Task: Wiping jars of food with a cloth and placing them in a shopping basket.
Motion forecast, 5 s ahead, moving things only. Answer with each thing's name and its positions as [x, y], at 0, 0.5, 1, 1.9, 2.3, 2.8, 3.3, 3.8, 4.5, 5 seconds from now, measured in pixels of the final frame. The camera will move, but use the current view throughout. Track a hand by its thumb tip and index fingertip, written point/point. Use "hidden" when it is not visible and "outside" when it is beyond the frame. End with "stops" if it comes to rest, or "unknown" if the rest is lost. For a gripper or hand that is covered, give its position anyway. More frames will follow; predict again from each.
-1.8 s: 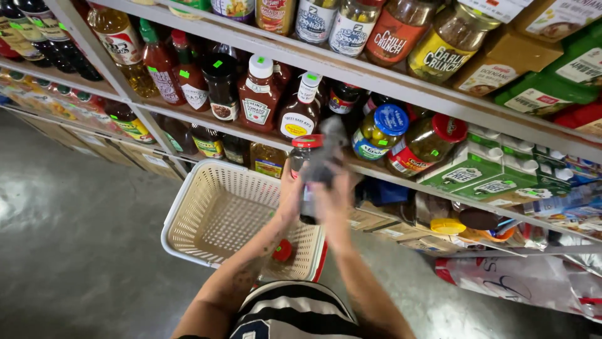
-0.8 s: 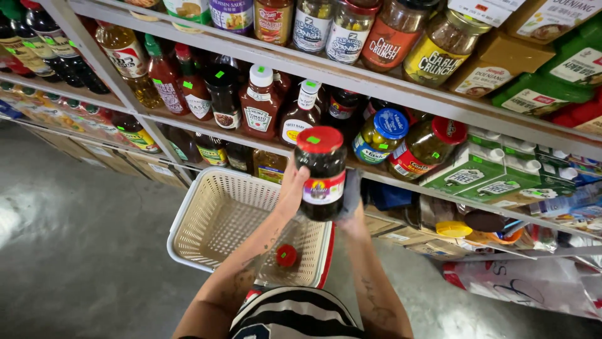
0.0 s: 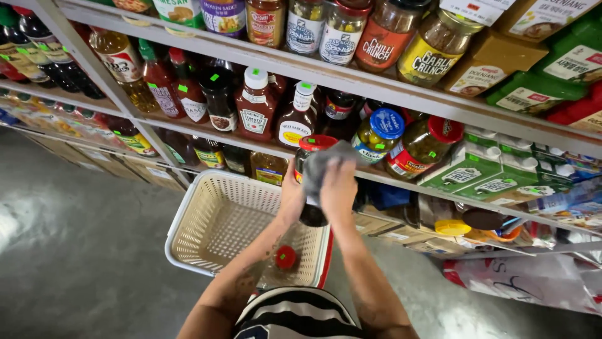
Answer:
red-lidded jar of black olives: [313, 181] [319, 175] [316, 173] [309, 191] [317, 191] [314, 184] [325, 165] [313, 163] [327, 157] [318, 176]
gray cloth: [327, 165] [342, 207] [330, 178] [334, 165] [333, 166] [345, 181] [358, 204] [308, 166] [359, 192] [334, 156]
left hand: [319, 172]/[307, 154] [303, 174]/[293, 145] [313, 166]/[313, 161] [296, 172]/[306, 169] [307, 173]/[312, 165] [304, 172]/[309, 160] [326, 180]/[301, 146] [296, 173]/[313, 159] [312, 161]/[299, 136] [316, 170]/[317, 157]
right hand: [334, 160]/[340, 161] [350, 178]/[325, 166] [319, 177]/[341, 161] [358, 183]/[356, 164] [350, 163]/[341, 160] [345, 174]/[339, 160] [376, 184]/[358, 155] [302, 172]/[329, 141] [357, 189]/[359, 156] [327, 156]/[346, 129]

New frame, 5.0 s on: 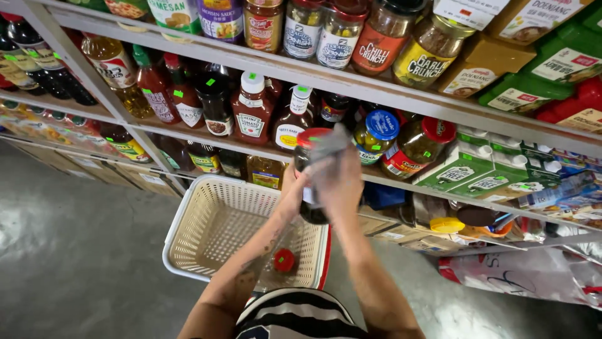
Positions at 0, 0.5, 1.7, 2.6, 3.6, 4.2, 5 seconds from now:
red-lidded jar of black olives: [313, 176] [308, 156] [324, 183] [360, 159] [337, 130] stops
gray cloth: [328, 155] [339, 201] [351, 174] [347, 208] [332, 176] stops
left hand: [311, 170]/[311, 158] [286, 158]/[290, 145] [314, 173]/[319, 163] [356, 177]/[329, 139] [335, 152]/[322, 141] [333, 154]/[321, 146] [333, 149]/[323, 141]
right hand: [321, 156]/[339, 129] [310, 206]/[325, 184] [357, 160]/[345, 158] [342, 187]/[352, 167] [328, 148]/[349, 135] [336, 147]/[350, 140] [334, 144]/[349, 138]

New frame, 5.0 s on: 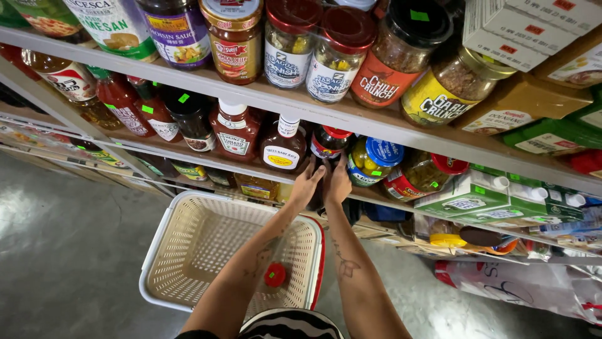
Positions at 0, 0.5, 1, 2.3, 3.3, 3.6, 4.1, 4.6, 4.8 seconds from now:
red-lidded jar of black olives: [329, 142] [328, 142] [327, 141] [329, 126] stops
red-lidded jar of green olives: [275, 276] [275, 276] [275, 276] hidden [271, 268] [295, 246] [315, 236] [297, 239] [299, 245]
gray cloth: [318, 192] [318, 192] [318, 191] [273, 249] [280, 258] [330, 202] [344, 204] [327, 211] [320, 212]
left hand: [323, 167]/[313, 155] [324, 166]/[313, 154] [326, 165]/[313, 152] [260, 255]/[256, 255] [277, 288]/[270, 242] [300, 279]/[285, 223] [305, 221]/[305, 192] [308, 242]/[286, 195] [314, 260]/[290, 206]
right hand: [325, 159]/[343, 151] [325, 158]/[343, 150] [325, 156]/[341, 149] [262, 269]/[260, 253] [282, 284]/[283, 249] [344, 198]/[339, 193] [335, 217]/[348, 189] [346, 225]/[349, 209] [328, 206]/[327, 199]

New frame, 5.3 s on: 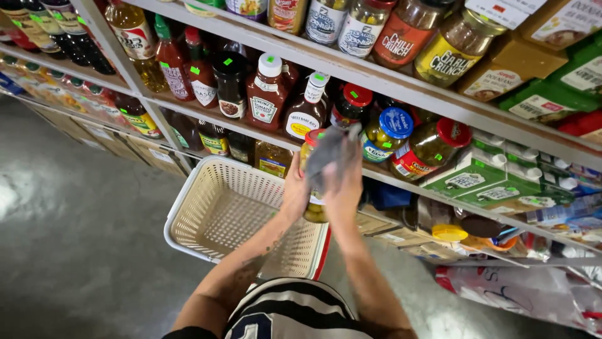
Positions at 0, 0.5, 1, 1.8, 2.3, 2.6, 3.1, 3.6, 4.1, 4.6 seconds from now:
red-lidded jar of green olives: [317, 177] [312, 175] [312, 176] [304, 166] [296, 168] [304, 163] [312, 160] [302, 164] [313, 156] [299, 158]
gray cloth: [331, 155] [332, 140] [325, 146] [325, 165] [314, 160] [312, 205] [330, 164] [313, 157] [324, 198] [362, 171]
left hand: [314, 170]/[299, 148] [309, 164]/[298, 147] [304, 163]/[297, 148] [293, 155]/[298, 139] [306, 167]/[300, 149] [288, 155]/[295, 135] [314, 156]/[302, 134] [304, 155]/[301, 138] [286, 155]/[287, 124] [271, 143]/[304, 139]
right hand: [331, 163]/[349, 140] [312, 156]/[328, 130] [328, 154]/[333, 134] [315, 174]/[334, 146] [313, 155]/[329, 131] [329, 170]/[309, 159] [330, 170]/[345, 152] [298, 168]/[322, 138] [343, 173]/[327, 154] [365, 167]/[371, 160]

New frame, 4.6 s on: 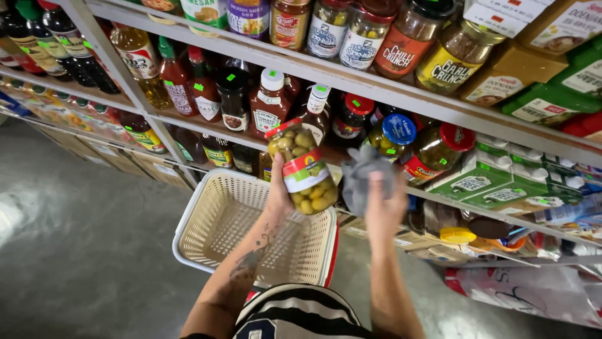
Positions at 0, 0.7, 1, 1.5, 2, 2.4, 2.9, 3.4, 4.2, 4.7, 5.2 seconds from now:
red-lidded jar of green olives: [303, 168] [315, 189] [311, 185] [300, 168] [316, 189] [311, 187] [321, 181] [349, 196] [328, 169] [330, 165] [326, 161]
gray cloth: [365, 179] [331, 161] [325, 161] [348, 185] [346, 151] [341, 189] [349, 215] [365, 163] [345, 215] [338, 215] [349, 155]
left hand: [276, 154]/[307, 150] [309, 178]/[306, 159] [308, 178]/[304, 156] [264, 159]/[300, 146] [303, 175]/[308, 160] [302, 181]/[307, 159] [301, 182]/[304, 161] [344, 222]/[342, 175] [319, 170]/[310, 152] [316, 162]/[316, 148] [325, 168]/[315, 146]
right hand: [368, 175]/[374, 167] [337, 160]/[345, 138] [336, 158]/[348, 147] [331, 199]/[354, 181] [346, 155]/[350, 135] [345, 167]/[334, 168] [360, 200]/[349, 190] [369, 158]/[354, 148] [364, 191]/[348, 176] [357, 197]/[341, 181] [328, 185]/[335, 156]

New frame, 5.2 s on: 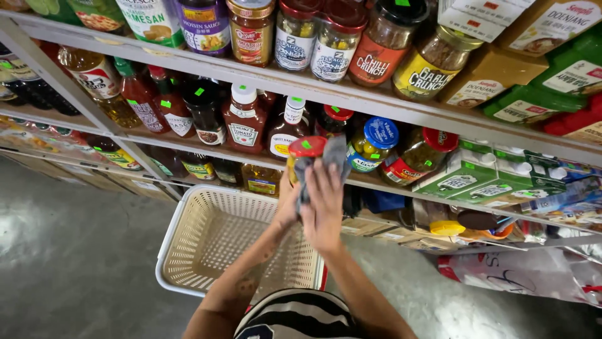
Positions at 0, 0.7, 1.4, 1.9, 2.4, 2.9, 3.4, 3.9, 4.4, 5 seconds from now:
red-lidded jar of green olives: [305, 169] [315, 187] [331, 199] [364, 193] [335, 149] [331, 144] [332, 145] [332, 146] [332, 141] [331, 139]
gray cloth: [325, 168] [339, 159] [354, 240] [341, 226] [327, 186] [323, 182] [329, 192] [327, 193] [326, 190] [325, 188]
left hand: [303, 178]/[293, 154] [301, 177]/[302, 160] [323, 202]/[320, 168] [357, 217]/[349, 160] [328, 162]/[311, 142] [322, 154]/[312, 146] [325, 171]/[311, 154] stops
right hand: [305, 201]/[310, 170] [349, 162]/[338, 161] [346, 227]/[355, 188] [341, 207]/[355, 187] [323, 164]/[352, 149] [318, 160]/[346, 146] [327, 174]/[345, 161] [329, 172]/[342, 159] [328, 164]/[340, 158] [324, 159]/[344, 150]

